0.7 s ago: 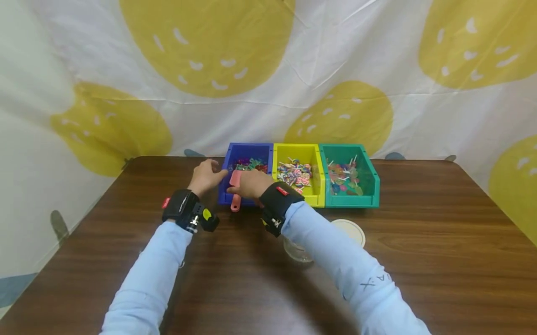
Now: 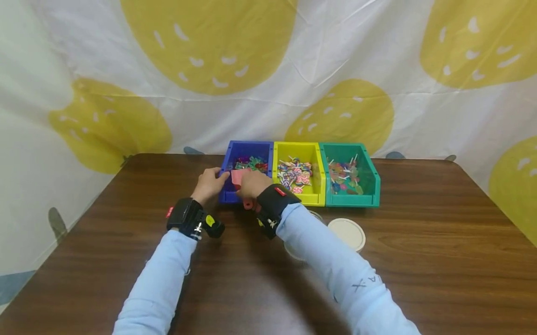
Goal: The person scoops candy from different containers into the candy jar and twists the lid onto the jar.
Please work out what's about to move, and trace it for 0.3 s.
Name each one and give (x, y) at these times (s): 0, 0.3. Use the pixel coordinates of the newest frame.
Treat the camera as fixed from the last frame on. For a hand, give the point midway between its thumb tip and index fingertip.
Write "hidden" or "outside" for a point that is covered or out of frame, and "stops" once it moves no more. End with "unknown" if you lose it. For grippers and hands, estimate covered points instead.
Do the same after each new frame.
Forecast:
right hand: (240, 192) (248, 181)

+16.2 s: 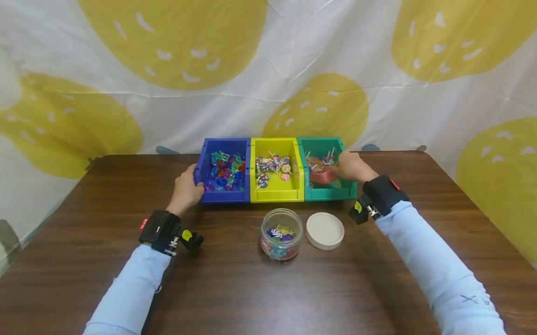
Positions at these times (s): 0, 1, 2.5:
pink plastic scoop: (325, 174) (321, 164) hidden

